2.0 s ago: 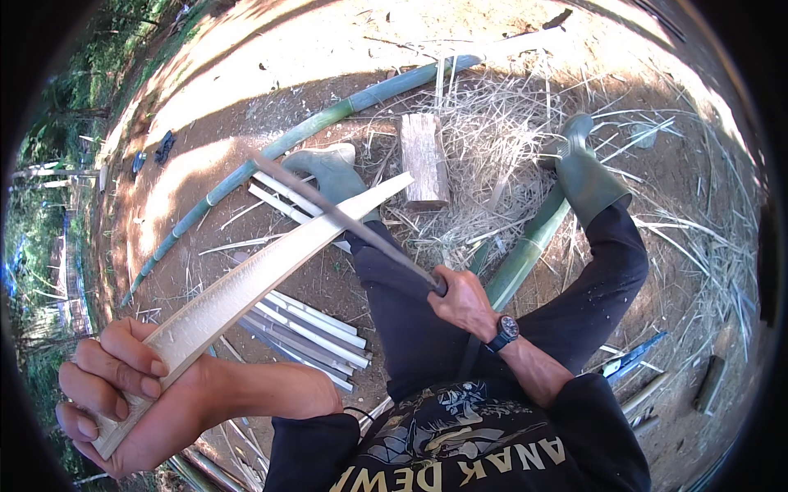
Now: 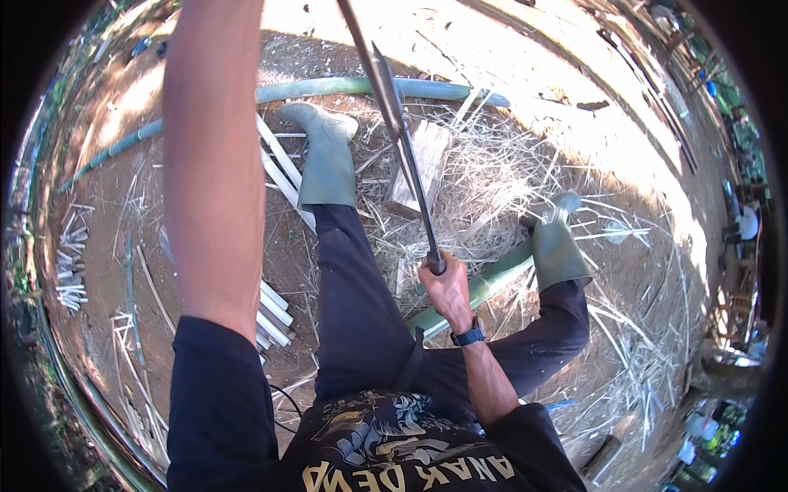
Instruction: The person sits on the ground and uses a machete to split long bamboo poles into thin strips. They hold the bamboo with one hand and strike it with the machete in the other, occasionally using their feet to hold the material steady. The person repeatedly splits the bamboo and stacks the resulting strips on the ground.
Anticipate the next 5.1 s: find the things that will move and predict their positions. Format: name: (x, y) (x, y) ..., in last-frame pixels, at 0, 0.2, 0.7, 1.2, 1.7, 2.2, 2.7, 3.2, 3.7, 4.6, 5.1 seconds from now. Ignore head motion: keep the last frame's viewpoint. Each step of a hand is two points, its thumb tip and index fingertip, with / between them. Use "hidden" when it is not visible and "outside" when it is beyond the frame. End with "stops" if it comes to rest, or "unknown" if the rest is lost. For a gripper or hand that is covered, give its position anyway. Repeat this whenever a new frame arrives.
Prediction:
machete: (409, 166) (424, 189) (427, 157) (428, 192) (434, 220) (429, 213) (430, 211) (431, 229) (365, 224) (422, 214) (418, 211)
flat bamboo strip: hidden (374, 59) (376, 79) (383, 84) (400, 81) (389, 89) (387, 87) (325, 98) (340, 308) (341, 287) (304, 283)
right hand: (426, 270)/(429, 271) (430, 265)/(433, 270) (425, 248)/(428, 253) (433, 255)/(436, 261) (435, 273)/(438, 280) (432, 270)/(435, 276) (434, 269)/(437, 276) (436, 292)/(438, 297) (407, 310)/(410, 299) (429, 271)/(431, 268) (430, 259)/(434, 260)

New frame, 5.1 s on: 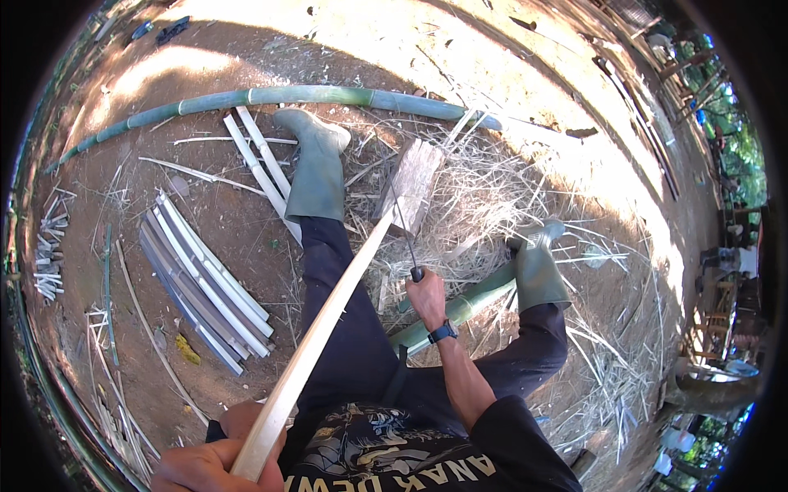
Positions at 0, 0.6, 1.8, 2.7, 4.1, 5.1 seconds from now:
machete: (405, 230) (415, 212) (407, 230) (418, 212) (412, 231) (411, 236)
flat bamboo strip: (324, 325) (294, 312) (264, 270) (256, 255) hidden (254, 244)

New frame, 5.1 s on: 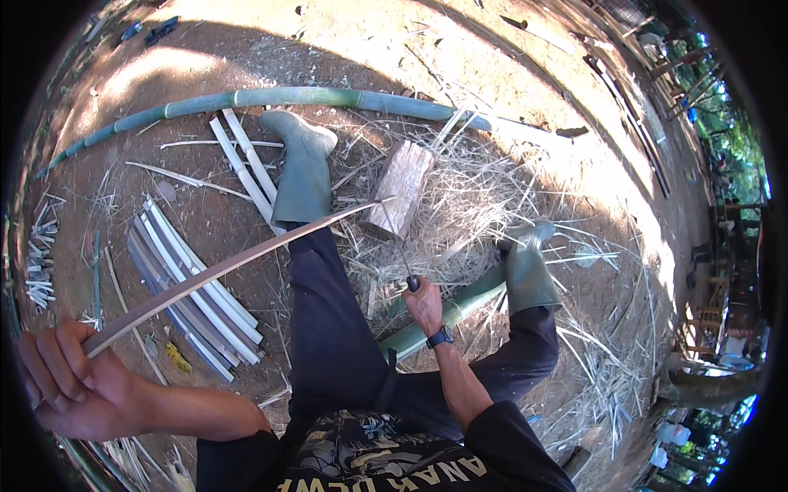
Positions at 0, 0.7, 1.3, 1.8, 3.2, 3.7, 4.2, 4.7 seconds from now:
machete: (398, 240) (413, 236) (337, 210) (376, 231) (390, 232) (372, 216) (397, 236) (405, 229)
flat bamboo strip: (234, 262) (196, 262) (263, 218) (272, 201) (276, 178) (275, 211) (267, 233) (240, 293)
right hand: (407, 289)/(413, 287) (410, 299)/(413, 302) (374, 307)/(374, 298) (386, 292)/(387, 286) (402, 293)/(401, 290) (390, 295)/(392, 291) (408, 293)/(409, 293) (410, 292)/(413, 293)

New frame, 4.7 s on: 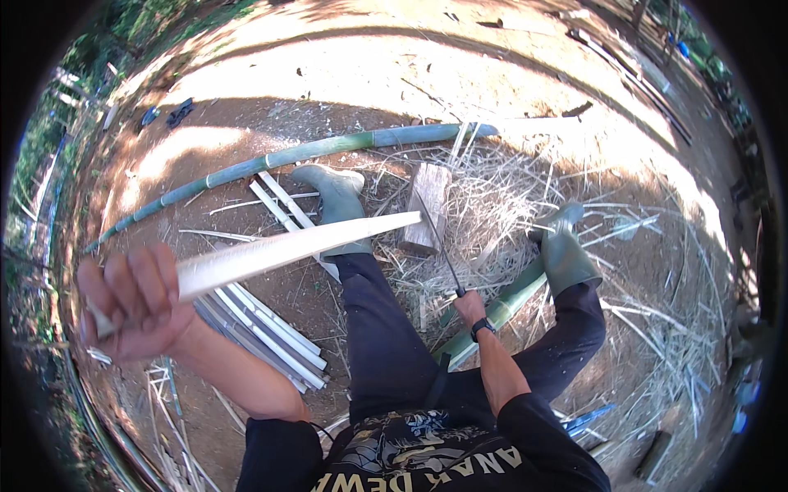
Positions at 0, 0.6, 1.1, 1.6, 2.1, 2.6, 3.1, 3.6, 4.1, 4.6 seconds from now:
machete: (440, 244) (446, 265) (450, 264) (450, 264) (451, 265) (445, 266) (446, 266) stops
flat bamboo strip: (271, 252) (281, 152) (285, 150) (291, 143) (292, 147) (282, 155) (330, 145) (309, 181) (317, 171) (319, 172)
left hand: (80, 321)/(110, 320) (160, 73)/(170, 61) (157, 83)/(166, 74) (156, 78)/(174, 59) (153, 99)/(158, 89) (164, 84)/(171, 85) (260, 17)/(246, 24) (171, 18)/(182, 33) (159, 40)/(200, 26) (158, 19)/(202, 17)
right hand: (456, 300)/(460, 301) (456, 321)/(458, 327) (458, 319)/(461, 323) (459, 319)/(460, 323) (458, 321)/(460, 326) (453, 321)/(452, 325) (453, 321)/(455, 326) (454, 322)/(455, 326) (455, 322)/(458, 327) (455, 317)/(459, 321)

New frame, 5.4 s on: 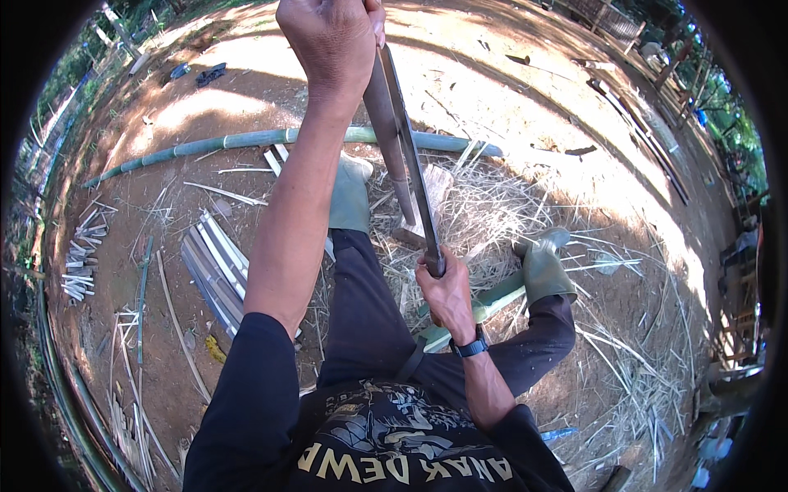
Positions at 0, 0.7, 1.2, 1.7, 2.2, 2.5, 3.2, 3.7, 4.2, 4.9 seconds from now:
machete: (414, 166) (409, 176) (415, 207) (430, 245) (379, 191) (362, 190) (390, 231) (412, 255) (395, 234) (334, 221)
flat bamboo strip: (385, 129) (373, 134) (372, 125) (363, 118) (351, 116) (348, 123) (346, 137) (339, 163) (321, 189) (320, 212)
left hand: outside outside outside outside outside/(278, 15) (196, 11)/(262, 31) (163, 39)/(238, 49) (126, 115)/(202, 106) (94, 203)/(172, 171) (100, 253)/(172, 228)
right hand: (421, 266)/(428, 265) (418, 270)/(422, 272) (424, 281)/(427, 283) (437, 298)/(440, 301) (407, 284)/(414, 281) (402, 289)/(409, 283) (409, 297)/(413, 293) (424, 309)/(429, 307) (415, 306)/(420, 303) (389, 313)/(396, 304)

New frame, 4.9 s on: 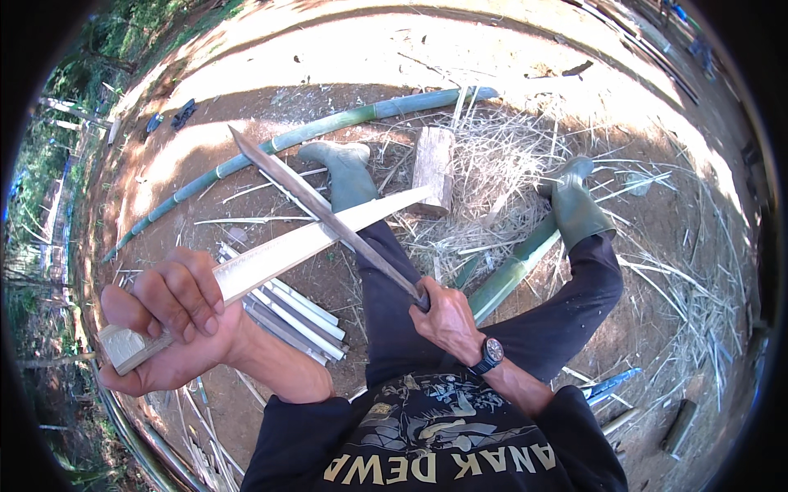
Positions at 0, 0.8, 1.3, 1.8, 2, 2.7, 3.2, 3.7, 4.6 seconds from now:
machete: (335, 225) (431, 245) (386, 221) (470, 223) (499, 231) (531, 188) (495, 139) (480, 137) (619, 100)
flat bamboo strip: (286, 251) (269, 248) (278, 258) (258, 220) (285, 101) (399, 52) (386, 169) (431, 197) (479, 208)
left hand: (103, 379)/(149, 329) (107, 335)/(145, 317) (114, 360)/(161, 339) (87, 283)/(131, 245) (120, 77)/(197, 8) (412, 75)/(414, 81) (387, 189)/(405, 195) (426, 240)/(437, 242) (426, 299)/(436, 295)
right hand: (418, 305)/(423, 294) (452, 289)/(456, 284) (441, 299)/(446, 290) (480, 285)/(481, 290) (491, 280)/(491, 284) (522, 254)/(522, 266) (553, 234)/(561, 223) (566, 213)/(573, 203) (635, 183)/(639, 186)

